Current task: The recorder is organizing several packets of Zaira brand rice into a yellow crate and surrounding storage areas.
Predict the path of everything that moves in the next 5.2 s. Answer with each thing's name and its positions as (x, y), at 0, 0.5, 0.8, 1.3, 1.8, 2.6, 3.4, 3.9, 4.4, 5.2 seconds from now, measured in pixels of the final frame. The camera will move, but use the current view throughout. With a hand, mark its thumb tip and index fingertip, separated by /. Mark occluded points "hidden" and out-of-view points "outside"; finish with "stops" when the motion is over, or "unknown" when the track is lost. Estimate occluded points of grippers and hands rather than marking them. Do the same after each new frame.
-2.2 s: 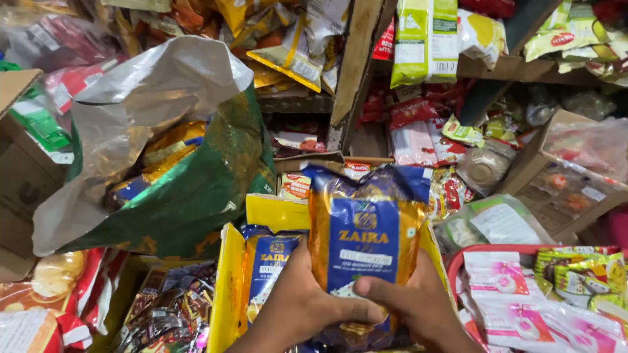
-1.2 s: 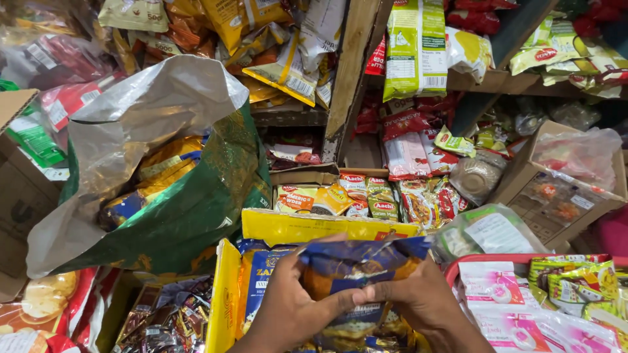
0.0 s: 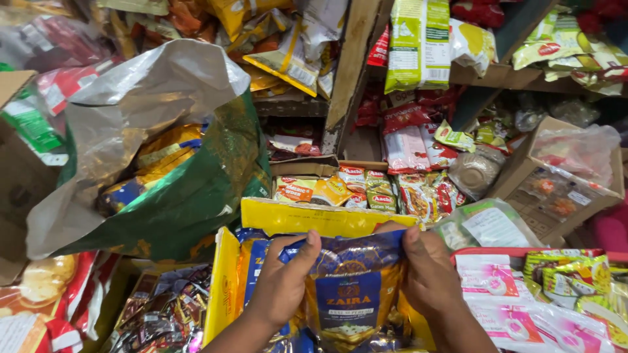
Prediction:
blue and gold Zaira rice packet: (351, 299) (347, 296) (359, 264) (342, 308) (260, 290) (261, 281) (276, 283) (255, 275) (272, 289) (272, 289)
left hand: (313, 243)/(319, 243) (293, 225)/(313, 235) (330, 232)/(332, 234) (268, 278)/(235, 246) (271, 331)/(210, 259) unknown
right hand: (413, 228)/(376, 240) (373, 285)/(364, 247) (371, 278)/(367, 256) (362, 281)/(348, 292) (284, 265)/(288, 258) (261, 239)/(277, 226) (258, 242)/(263, 223) (261, 200)/(282, 214) (273, 211)/(270, 202) (275, 227)/(273, 209)

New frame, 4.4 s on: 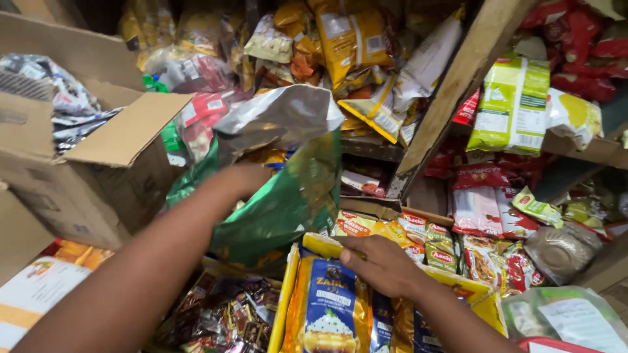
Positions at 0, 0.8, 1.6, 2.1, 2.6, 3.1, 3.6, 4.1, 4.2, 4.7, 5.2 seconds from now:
blue and gold Zaira rice packet: hidden hidden (270, 147) (310, 210) (398, 351) (413, 320) (410, 306) (408, 335) (408, 346) (404, 319) (406, 293)
left hand: (275, 167)/(276, 161) (282, 243)/(286, 238) (243, 131)/(240, 126) unknown
right hand: (343, 252)/(338, 241) (342, 267)/(339, 248) (342, 264)/(340, 247) (337, 285)/(343, 251) outside/(364, 318) (416, 335)/(409, 314) outside/(389, 347) outside/(403, 330) outside/(399, 334) (429, 315)/(411, 304) (421, 277)/(408, 279)

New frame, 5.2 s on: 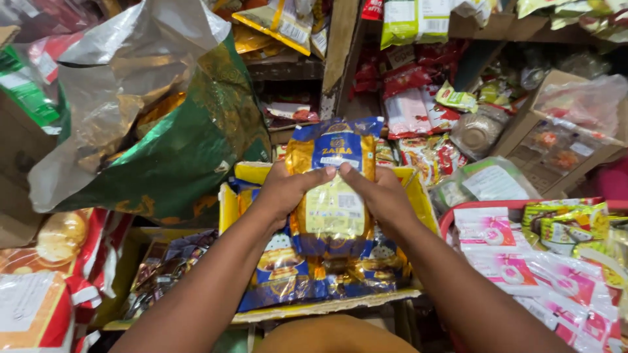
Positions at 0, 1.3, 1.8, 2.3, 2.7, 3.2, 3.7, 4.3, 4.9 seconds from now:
blue and gold Zaira rice packet: (334, 188) (337, 204) (345, 177) (293, 183) (343, 179) (346, 191) (340, 213) (356, 217) (361, 230)
left hand: (330, 172)/(326, 162) (320, 169)/(320, 169) (365, 234)/(298, 166) (264, 211)/(303, 170) (348, 258)/(338, 223) (354, 281)/(346, 231) (341, 259)/(341, 236) (349, 232)/(350, 216) (357, 209)/(356, 198)
right hand: (344, 169)/(335, 176) (355, 158)/(341, 168) (384, 145)/(364, 156) (367, 195)/(336, 197) (363, 210)/(348, 199) (359, 229)/(349, 206) (359, 214)/(345, 194) (369, 195)/(357, 178) (380, 187)/(370, 176)

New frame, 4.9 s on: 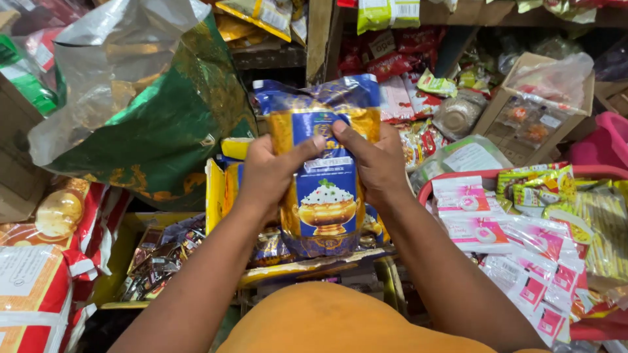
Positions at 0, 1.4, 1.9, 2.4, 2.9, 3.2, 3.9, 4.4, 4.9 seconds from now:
blue and gold Zaira rice packet: (324, 169) (300, 149) (318, 150) (329, 177) (336, 176) (335, 169) (333, 147) (283, 132) (275, 141)
left hand: (317, 147)/(318, 141) (290, 105)/(287, 101) (334, 228)/(282, 121) (327, 182)/(320, 142) (309, 176)/(326, 153) (318, 177)/(321, 154) (352, 174)/(332, 131) (332, 160)/(312, 116) (301, 153)/(283, 128)
right hand: (337, 126)/(332, 121) (316, 185)/(309, 165) (349, 157)/(334, 164) (377, 155)/(374, 151) (374, 163)/(356, 146) (376, 150)/(360, 134) (363, 124)/(356, 128) (297, 122)/(302, 112) (248, 129)/(269, 97)

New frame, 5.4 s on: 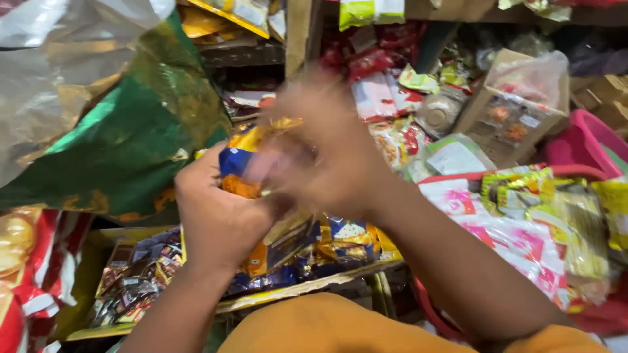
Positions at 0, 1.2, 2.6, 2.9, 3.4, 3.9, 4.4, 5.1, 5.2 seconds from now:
blue and gold Zaira rice packet: (270, 181) (318, 186) (328, 205) (327, 188) (333, 187) (323, 182) (341, 189) (368, 201) (366, 209)
left hand: (300, 186)/(279, 156) (329, 184)/(323, 151) (320, 212)/(278, 193) (332, 188)/(292, 177) (354, 191)/(315, 176) (337, 187)/(305, 177) (347, 202)/(310, 185) (349, 239)/(335, 214) (352, 238)/(338, 213)
right hand: (262, 157)/(279, 127) (334, 175)/(340, 134) (361, 215)/(399, 189) (339, 182)/(364, 166) (328, 203)/(353, 174) (309, 213)/(323, 172) (328, 232)/(343, 185) (332, 273)/(339, 208) (346, 262)/(350, 208)

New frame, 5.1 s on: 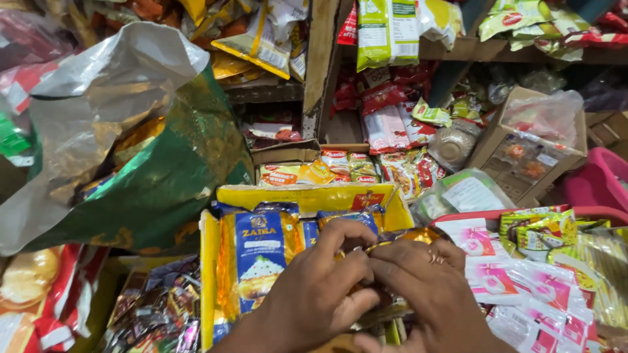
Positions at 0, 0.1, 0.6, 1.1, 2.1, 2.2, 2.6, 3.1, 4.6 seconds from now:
blue and gold Zaira rice packet: (397, 260) (395, 268) (382, 257) (370, 247) (382, 244) (385, 244) (397, 264) (370, 268) (332, 260)
left hand: (380, 300)/(366, 273) (383, 299)/(369, 273) (367, 282)/(340, 271) (356, 276)/(331, 214) (382, 248)/(373, 213) (389, 268)/(375, 212) (390, 288)/(383, 242) (341, 336)/(351, 254) (279, 329)/(266, 239)
right hand: (362, 334)/(368, 265) (376, 322)/(379, 266) (407, 284)/(422, 244) (388, 260)/(383, 217) (386, 279)/(386, 222) (396, 275)/(401, 220) (504, 228)/(386, 192) (382, 247)/(372, 235) (343, 269)/(352, 192)

